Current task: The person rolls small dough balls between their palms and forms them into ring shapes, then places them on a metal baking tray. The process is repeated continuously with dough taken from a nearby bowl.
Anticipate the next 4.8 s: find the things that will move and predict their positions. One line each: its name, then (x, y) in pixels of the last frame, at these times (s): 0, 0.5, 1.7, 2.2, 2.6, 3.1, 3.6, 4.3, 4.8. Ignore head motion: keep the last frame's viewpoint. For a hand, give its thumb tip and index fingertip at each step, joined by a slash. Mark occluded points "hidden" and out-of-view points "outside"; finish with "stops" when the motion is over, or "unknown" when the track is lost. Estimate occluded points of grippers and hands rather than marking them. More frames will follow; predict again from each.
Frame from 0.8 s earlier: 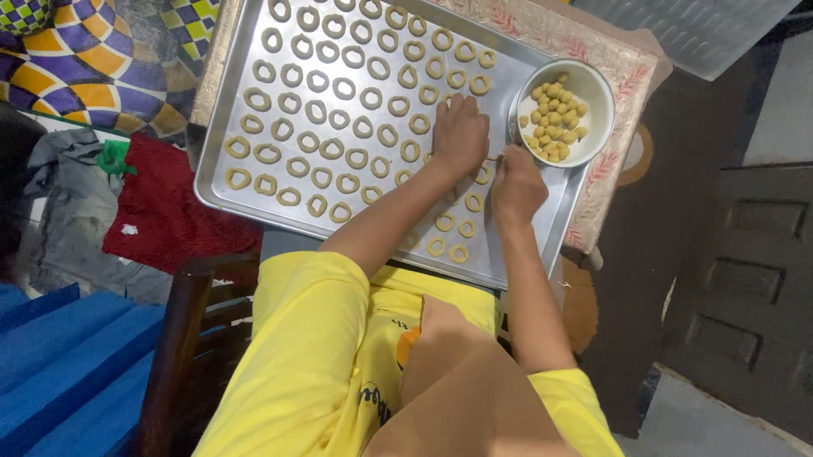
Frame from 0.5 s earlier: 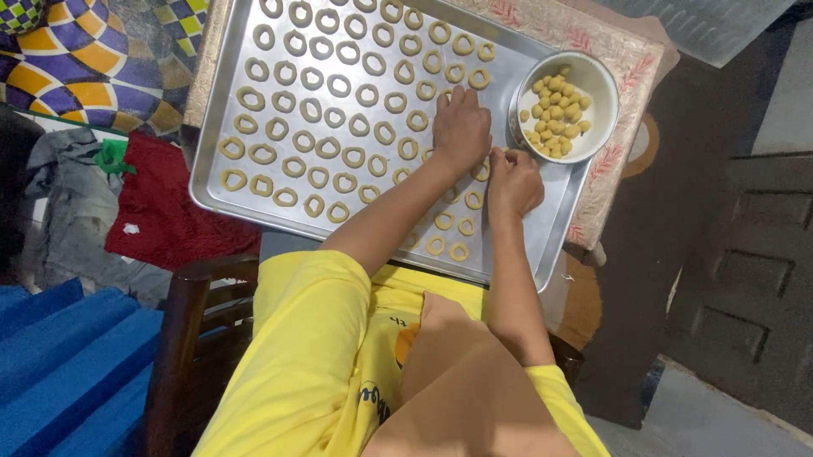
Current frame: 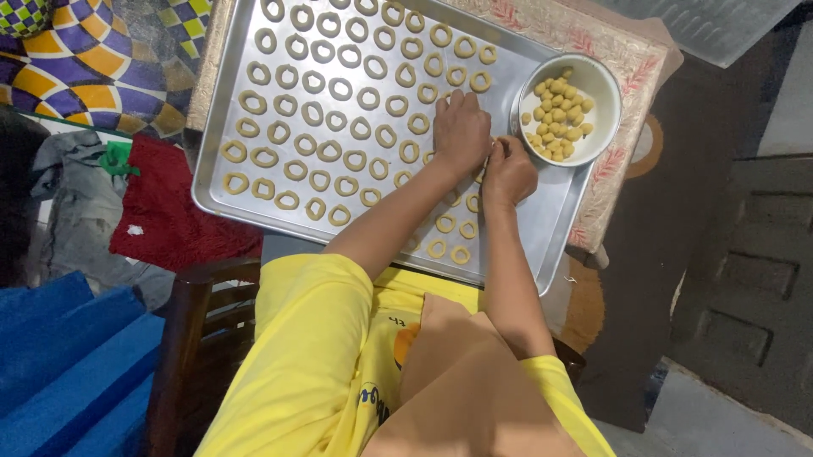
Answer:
white bowl of dough balls: (570, 110) (570, 110) (570, 110) (570, 110) (570, 110) (570, 110) (570, 110) (581, 121) (497, 201)
metal baking tray with dough rings: (396, 127) (396, 127) (396, 127) (396, 127) (396, 127) (396, 127) (396, 127) (396, 127) (411, 143)
left hand: (483, 132)/(479, 130) (487, 125)/(487, 127) (473, 129)/(469, 130) (471, 128)/(468, 129) (472, 126)/(470, 130) (482, 125)/(478, 123) (479, 114)/(477, 112) (513, 188)/(477, 137) (459, 213)/(443, 179)
right hand: (495, 145)/(500, 143) (502, 151)/(505, 144) (484, 142)/(484, 132) (484, 134)/(483, 129) (498, 145)/(498, 130) (528, 179)/(528, 171) (570, 185)/(573, 176) (599, 157)/(608, 162) (563, 219)/(584, 218)

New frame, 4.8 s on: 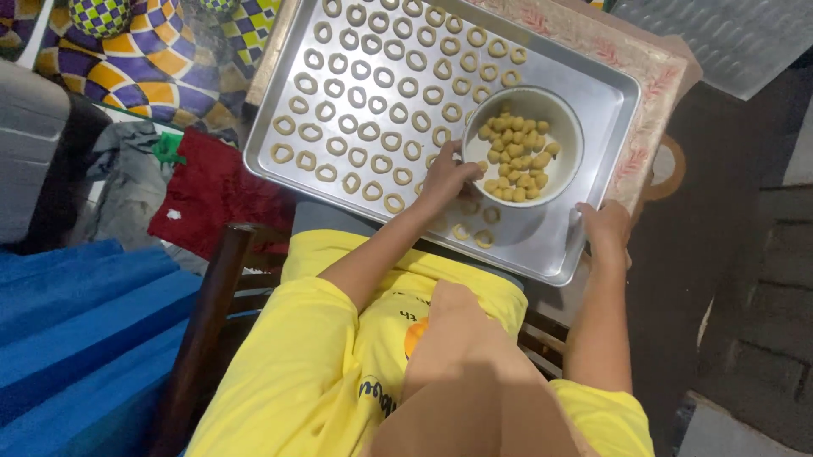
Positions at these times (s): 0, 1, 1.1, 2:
white bowl of dough balls: (522, 147) (588, 190) (593, 192) (646, 198)
left hand: (485, 173)/(471, 148) (554, 218)/(534, 190) (557, 218)/(540, 192) (589, 230)/(594, 183)
right hand: (582, 203)/(603, 206) (652, 183)/(620, 187) (645, 188)/(631, 192) (665, 221)/(704, 212)

